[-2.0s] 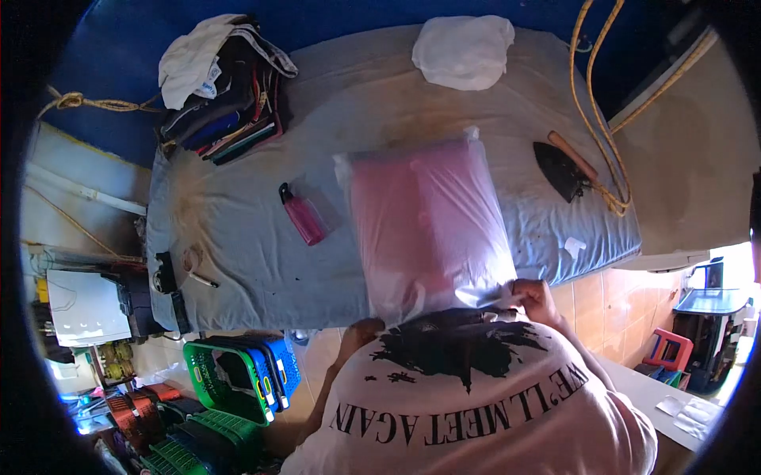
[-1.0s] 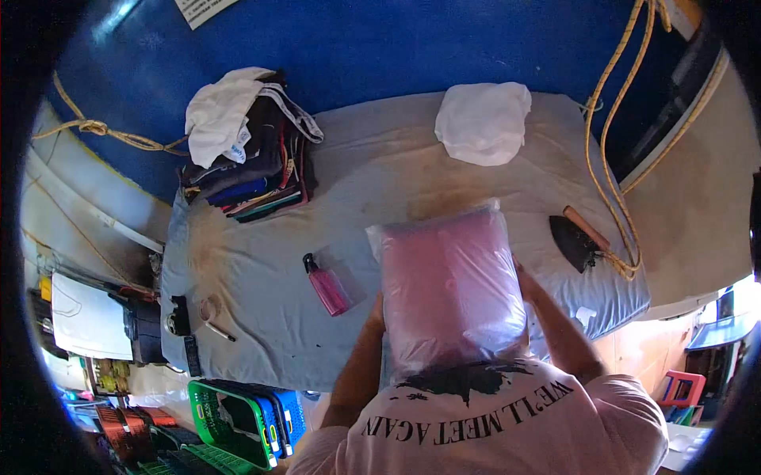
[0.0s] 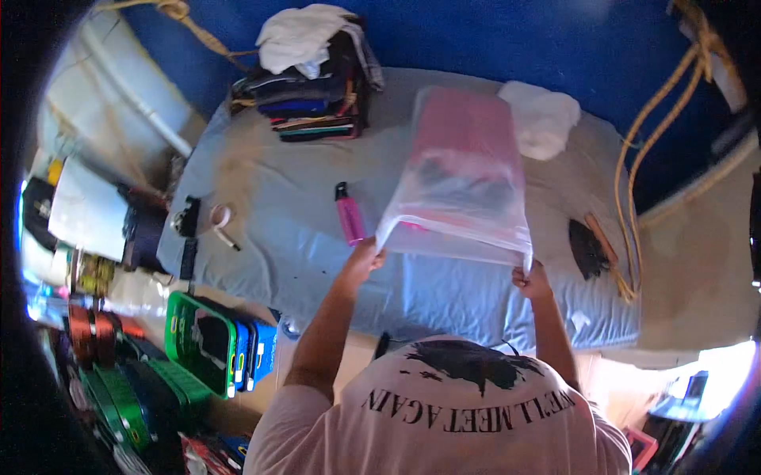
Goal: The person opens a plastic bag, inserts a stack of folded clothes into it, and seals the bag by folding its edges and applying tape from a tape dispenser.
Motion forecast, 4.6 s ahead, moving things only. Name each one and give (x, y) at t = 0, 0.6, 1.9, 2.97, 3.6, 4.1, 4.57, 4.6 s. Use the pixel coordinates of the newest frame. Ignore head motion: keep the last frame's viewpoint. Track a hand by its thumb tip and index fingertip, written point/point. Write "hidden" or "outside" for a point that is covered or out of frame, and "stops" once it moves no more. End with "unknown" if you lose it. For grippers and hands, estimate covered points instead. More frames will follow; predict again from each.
clear plastic bag of folded clothes: (464, 166) (466, 168) (463, 204) (500, 213) (452, 213) (463, 214) stops
black tape dispenser: (187, 217) (187, 217) (187, 217) (187, 217) (195, 198) (432, 306) (579, 278) (575, 277)
left hand: (383, 242)/(385, 250) (429, 194)/(390, 194) (362, 341)/(363, 339) (203, 260)/(183, 259) (191, 215)/(181, 207) (395, 320)/(409, 267) (432, 270)/(392, 235) (427, 273)/(385, 239)
right hand: (523, 261)/(520, 262) (502, 204)/(518, 212) (528, 325)/(527, 317) (554, 322)/(547, 328) (479, 257)/(498, 242) (454, 338)/(477, 303) (576, 296)/(583, 296) (573, 293)/(580, 294)

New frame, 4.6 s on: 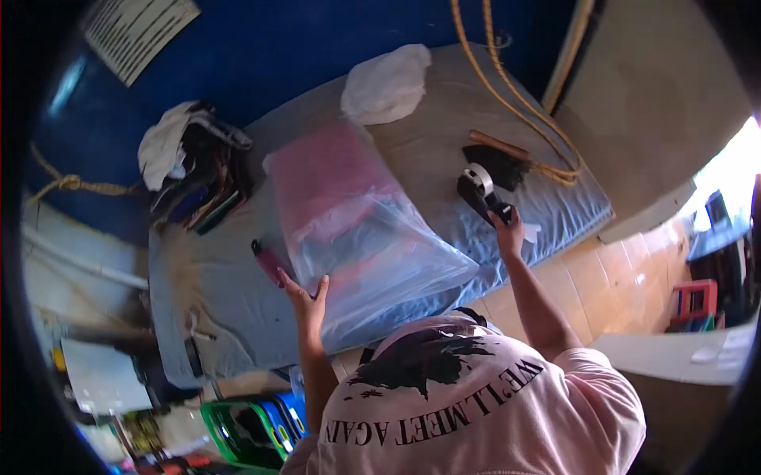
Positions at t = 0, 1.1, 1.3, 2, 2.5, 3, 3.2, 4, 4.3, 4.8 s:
clear plastic bag of folded clothes: (345, 208) (337, 201) (321, 209) (335, 193) stops
left hand: (327, 276)/(281, 268) (294, 314)/(290, 310) (328, 305)/(293, 273) (362, 253)/(357, 251) (350, 258)/(346, 252) (331, 268)/(321, 254) (351, 255)/(349, 251) (353, 252)/(348, 249) (303, 283)/(301, 271) (346, 262)/(343, 256)
right hand: (491, 212)/(503, 209) (387, 267)/(375, 258) (368, 266)/(359, 259) (428, 206)/(422, 194) (364, 252)/(359, 246) stops

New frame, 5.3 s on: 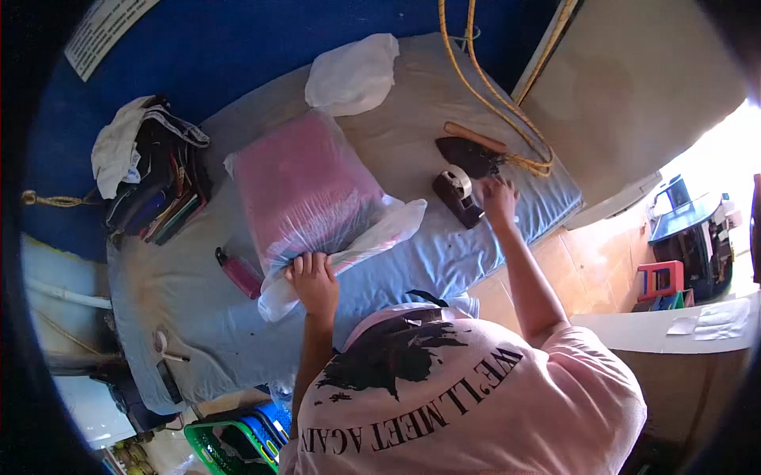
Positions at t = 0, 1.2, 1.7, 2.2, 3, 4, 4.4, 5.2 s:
clear plastic bag of folded clothes: (312, 196) (311, 195) (301, 198) (293, 196) (290, 200) (304, 199) (309, 192) (313, 192)
left hand: (329, 258)/(324, 261) (327, 259)/(323, 260) (325, 261)/(321, 263) (323, 263)/(318, 261) (325, 260)/(320, 260) (402, 235)/(400, 214) (403, 222)/(395, 214) (395, 210)/(389, 207)
right hand: (481, 187)/(484, 182) (490, 232)/(495, 236) (363, 279)/(367, 271) (342, 249)/(344, 245) (340, 247)/(320, 201) (404, 224)/(401, 217) (408, 230)/(420, 206) (396, 226)/(403, 213)

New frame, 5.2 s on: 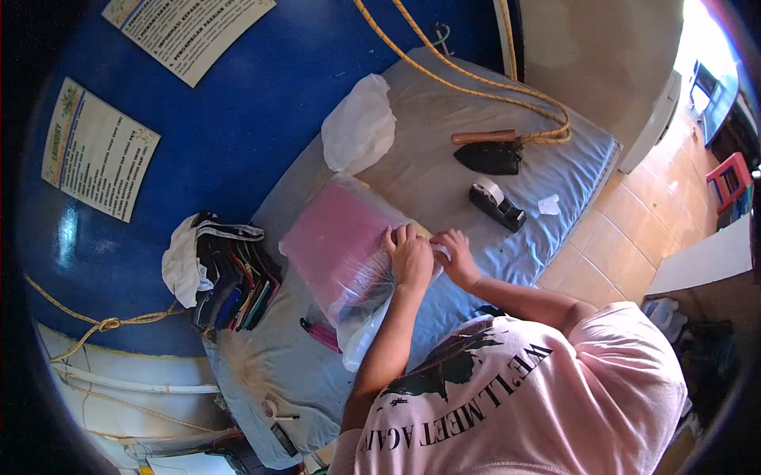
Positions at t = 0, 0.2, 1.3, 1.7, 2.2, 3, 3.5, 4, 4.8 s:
left hand: (427, 242)/(422, 241) (429, 240)/(421, 238) (424, 249)/(417, 243) (425, 249)/(418, 242) (425, 250)/(417, 243) (422, 249)/(415, 242) (425, 250)/(414, 244) (424, 251)/(415, 240) (375, 340)/(356, 336)
right hand: (436, 255)/(437, 241) (434, 260)/(433, 249) (505, 198)/(513, 194) (499, 197)/(507, 206) (521, 210)/(535, 220) (432, 263)/(438, 251) (435, 251)/(436, 243) (428, 236)/(433, 238) (437, 245)/(442, 233)

